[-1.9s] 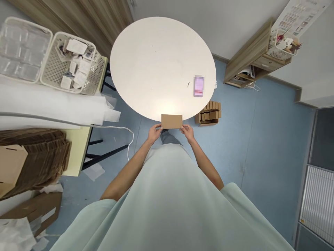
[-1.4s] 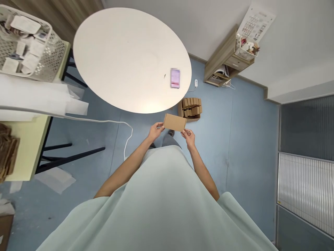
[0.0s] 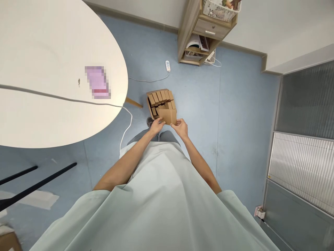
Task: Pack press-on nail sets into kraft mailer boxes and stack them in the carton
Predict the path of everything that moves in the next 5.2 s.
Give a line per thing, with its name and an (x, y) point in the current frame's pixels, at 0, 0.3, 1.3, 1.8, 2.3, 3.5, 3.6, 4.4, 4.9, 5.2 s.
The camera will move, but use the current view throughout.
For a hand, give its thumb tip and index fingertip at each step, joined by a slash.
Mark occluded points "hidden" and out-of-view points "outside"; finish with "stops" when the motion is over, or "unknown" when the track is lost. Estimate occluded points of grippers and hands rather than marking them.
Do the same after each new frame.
small kraft mailer box: (168, 116) (165, 112) (164, 105) (165, 105) (167, 98) hidden hidden hidden hidden hidden
left hand: (168, 121)/(164, 118) (166, 114)/(165, 112) unknown
right hand: (170, 124)/(175, 122) (166, 117)/(169, 115) (166, 111)/(166, 110) (165, 112)/(165, 111) (172, 112)/(171, 110) (123, 141)/(127, 136) (103, 149)/(109, 143) outside outside outside

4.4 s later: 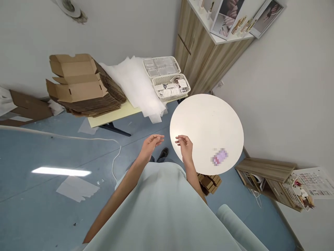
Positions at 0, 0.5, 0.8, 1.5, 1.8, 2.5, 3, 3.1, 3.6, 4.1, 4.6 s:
card of purple and gold press-on nails: (182, 83) (182, 83) (182, 83) (180, 84) (182, 88) (196, 117) (198, 120) (199, 121) (195, 119) (197, 112) (197, 115)
left hand: (162, 136)/(162, 138) (169, 100)/(169, 103) (178, 87)/(179, 87) (183, 86)/(184, 88) (185, 84)/(183, 88) (198, 111)/(192, 116) (199, 110)/(197, 121) (199, 110)/(198, 122) (196, 111)/(197, 123) (196, 111)/(196, 114) (195, 110)/(195, 110)
right hand: (180, 138)/(179, 137) (184, 116)/(183, 118) (184, 109)/(184, 112) (185, 110)/(185, 115) (188, 106)/(187, 110) (201, 115)/(197, 120) (207, 119)/(201, 124) (207, 120)/(202, 124) (203, 117)/(197, 125) (203, 113)/(201, 117) (205, 113)/(201, 119)

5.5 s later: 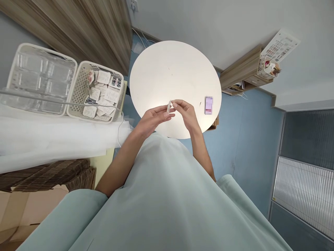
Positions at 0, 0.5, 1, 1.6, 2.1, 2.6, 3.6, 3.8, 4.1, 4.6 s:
card of purple and gold press-on nails: (170, 107) (165, 106) (170, 109) (173, 113) (172, 115) (167, 118) (152, 117) stops
left hand: (171, 113)/(173, 107) (171, 113)/(162, 97) (168, 110)/(164, 105) (171, 113)/(166, 110) (182, 123)/(170, 108) (168, 117)/(163, 118) (118, 114)/(119, 111) (104, 113)/(106, 110) (81, 102)/(78, 97) (61, 80)/(42, 75)
right hand: (173, 102)/(171, 104) (172, 105)/(172, 108) (177, 108)/(178, 111) (181, 113)/(181, 115) (182, 115)/(181, 118) (174, 117)/(173, 116) (151, 120)/(148, 105) (146, 118)/(144, 102) (126, 110)/(124, 91) (103, 105)/(96, 81)

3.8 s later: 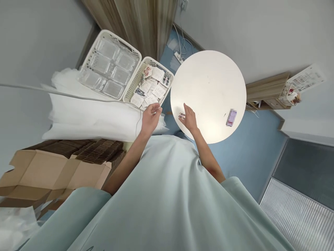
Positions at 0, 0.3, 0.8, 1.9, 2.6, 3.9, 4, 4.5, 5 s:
clear hinged plastic case: (113, 89) (113, 89) (110, 88) (122, 64) (203, 114) (207, 123) (206, 124) (205, 126) (205, 121)
left hand: (161, 108)/(160, 105) (148, 95)/(144, 90) (130, 70)/(115, 62) (131, 71)/(116, 58) (205, 115)/(198, 102) (216, 133)/(206, 117) (215, 133)/(205, 117) (211, 133)/(203, 119) (211, 129)/(202, 117)
right hand: (180, 117)/(183, 103) (172, 108)/(176, 91) (161, 102)/(165, 81) (173, 112)/(179, 92) (200, 121)/(212, 104) (217, 135)/(213, 127) (215, 135)/(211, 127) (215, 135)/(208, 127) (222, 127)/(210, 123)

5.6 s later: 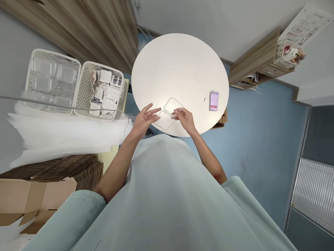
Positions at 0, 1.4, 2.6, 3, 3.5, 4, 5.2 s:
card of purple and gold press-on nails: hidden (154, 113) (185, 123) (184, 127) (176, 128) (167, 129) (166, 118)
clear hinged plastic case: (168, 114) (122, 124) (182, 120) (183, 121) (176, 121) (167, 121) (166, 118)
left hand: (161, 117)/(154, 102) (119, 131)/(110, 115) (178, 125)/(171, 105) (179, 127)/(172, 106) (172, 128)/(166, 108) (161, 128)/(158, 111) (160, 116)/(157, 102)
right hand: (174, 109)/(174, 112) (157, 115)/(158, 111) (189, 122)/(188, 118) (188, 125)/(185, 121) (186, 112)/(186, 112) (173, 104)/(174, 107) (169, 124)/(172, 127)

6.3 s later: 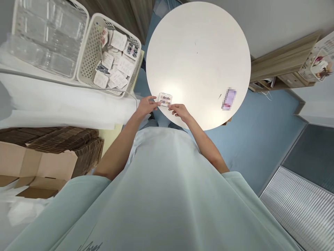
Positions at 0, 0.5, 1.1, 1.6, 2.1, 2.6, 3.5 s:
white foam wrapping sheet: (65, 103) (65, 103) (65, 103) (65, 103) (59, 95) (50, 103) (200, 87)
left hand: (162, 103)/(157, 99) (160, 103)/(158, 102) (143, 109)/(143, 104) (104, 120)/(95, 115) (96, 117)/(87, 112) (55, 100)/(76, 95) (209, 98)/(205, 101)
right hand: (167, 105)/(169, 109) (165, 105)/(167, 108) (162, 110)/(163, 110) (102, 110)/(100, 104) (95, 104)/(98, 105) (102, 110)/(106, 112) (207, 101)/(198, 100)

